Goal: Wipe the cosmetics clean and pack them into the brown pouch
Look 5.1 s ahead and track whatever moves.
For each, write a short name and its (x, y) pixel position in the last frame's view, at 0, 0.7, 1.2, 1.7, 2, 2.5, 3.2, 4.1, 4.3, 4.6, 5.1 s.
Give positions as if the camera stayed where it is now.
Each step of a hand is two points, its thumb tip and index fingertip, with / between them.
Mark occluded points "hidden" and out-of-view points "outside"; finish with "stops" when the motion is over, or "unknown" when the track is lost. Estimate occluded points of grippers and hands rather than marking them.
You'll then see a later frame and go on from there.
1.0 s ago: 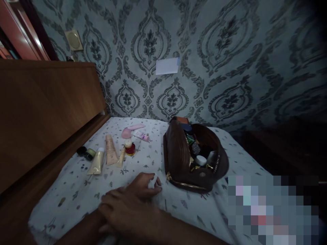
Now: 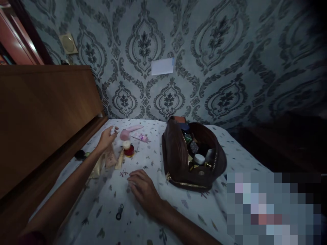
pale pink tube with dark cap: (133, 128) (133, 128) (133, 128) (133, 128) (133, 128) (135, 128) (122, 142) (140, 197) (135, 196) (141, 198) (138, 198)
white wipe: (113, 131) (121, 133) (118, 135) (118, 133) (117, 135) (113, 140) (104, 151) (118, 186) (152, 197) hidden hidden
left hand: (117, 133)/(119, 130) (124, 138)/(123, 132) (122, 136)/(118, 137) (124, 134)/(119, 135) (125, 129)/(122, 130) (130, 132)/(129, 129) (114, 150)/(112, 143) (123, 187)/(123, 183) (149, 195)/(150, 196) (137, 187)/(136, 191) (131, 184)/(135, 177)
right hand: (131, 183)/(126, 182) (134, 177)/(131, 178) (134, 178)/(130, 179) (134, 180)/(131, 179) (135, 180)/(131, 179) (135, 179)/(132, 179) (134, 173)/(130, 167) (145, 209)/(146, 194) (148, 205)/(150, 202) (147, 207)/(148, 202) (146, 209)/(147, 200)

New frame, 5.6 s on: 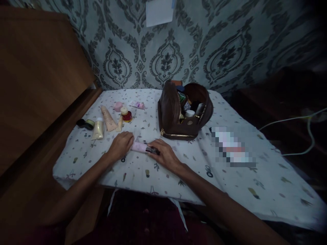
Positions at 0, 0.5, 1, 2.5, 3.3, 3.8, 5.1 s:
pale pink tube with dark cap: (139, 147) (137, 151) (134, 148) (135, 151) (140, 149) (135, 148) (148, 128)
white wipe: hidden (121, 146) (118, 145) (147, 146) (143, 149) (117, 145) hidden
left hand: (133, 138)/(134, 141) (127, 150)/(127, 147) (119, 146)/(122, 143) (146, 143)/(145, 148) (145, 150)/(140, 147) (125, 148)/(119, 148) unknown
right hand: (147, 153)/(146, 147) (148, 156)/(144, 147) (146, 151)/(142, 145) (146, 153)/(146, 150) (146, 150)/(143, 148) (147, 144)/(149, 151) (151, 143)/(153, 144)

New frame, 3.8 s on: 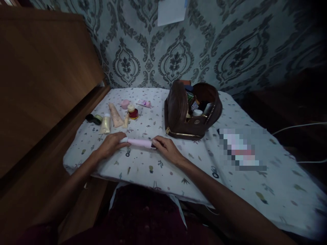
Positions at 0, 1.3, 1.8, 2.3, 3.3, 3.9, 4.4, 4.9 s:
pale pink tube with dark cap: (141, 144) (153, 125) (161, 124) (168, 137) (259, 96) (231, 65) (195, 81) (193, 87)
white wipe: (124, 140) hidden (154, 132) (156, 129) (177, 109) (192, 100) (195, 100) (185, 102)
right hand: (153, 140)/(154, 148) (156, 139)/(158, 141) (157, 145)/(156, 139) (172, 139)/(174, 146) (316, 77)/(297, 94) (252, 50)/(243, 63) (202, 76)/(198, 82) (199, 86)/(196, 89)

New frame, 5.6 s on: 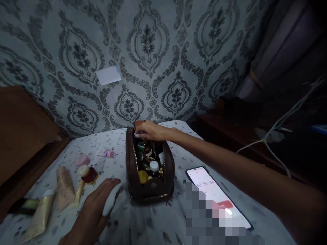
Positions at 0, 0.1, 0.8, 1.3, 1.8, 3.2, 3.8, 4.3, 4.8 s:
small purple patterned tube: (107, 153) (107, 153) (107, 153) (107, 153) (107, 153) (107, 153) (105, 154) (108, 162) (104, 202)
white wipe: (111, 199) (110, 201) (91, 231) (90, 211) (93, 219) (89, 213) (81, 202) (84, 196) (87, 216)
left hand: (107, 197)/(119, 181) (104, 201)/(118, 185) (86, 232)/(102, 214) (95, 213)/(93, 206) (93, 218)/(95, 214) (88, 217)/(102, 213) (81, 199)/(90, 203) (81, 197)/(86, 191) (86, 217)/(93, 204)
right hand: (141, 136)/(137, 138) (140, 136)/(137, 138) (142, 136)/(135, 133) (90, 230)/(88, 229) (109, 222)/(104, 221) (104, 164)/(107, 161) (106, 157)/(106, 153) (104, 166)/(108, 163) (94, 214)/(100, 198)

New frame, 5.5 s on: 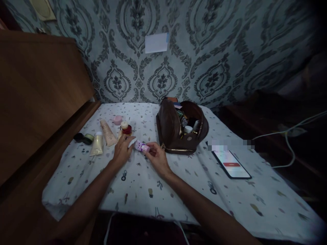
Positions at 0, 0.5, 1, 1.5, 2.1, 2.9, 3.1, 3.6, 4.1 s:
small purple patterned tube: (142, 146) (142, 151) (142, 152) (141, 152) (140, 152) (138, 153) (139, 153) (138, 152) (138, 156)
white wipe: (131, 143) (138, 150) (136, 150) (132, 148) (127, 152) (127, 147) (125, 150) (127, 152) (131, 147)
left hand: (133, 143)/(136, 137) (137, 148)/(141, 145) (139, 150)/(141, 147) (132, 145)/(135, 146) (128, 152)/(131, 150) (129, 147)/(131, 145) (129, 149)/(131, 146) (128, 153)/(131, 149) (133, 146)/(136, 141)
right hand: (144, 151)/(145, 146) (143, 155)/(140, 151) (144, 156)/(142, 148) (142, 156)/(144, 153) (142, 156)/(144, 153) (143, 158)/(142, 154) (141, 156)/(143, 155) (142, 157)/(140, 151) (140, 155)/(138, 154)

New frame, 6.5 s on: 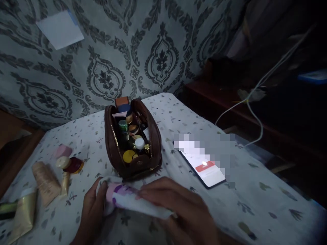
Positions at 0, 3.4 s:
white wipe: (103, 188) (50, 194)
left hand: (109, 180)/(109, 189) (51, 198)/(52, 194)

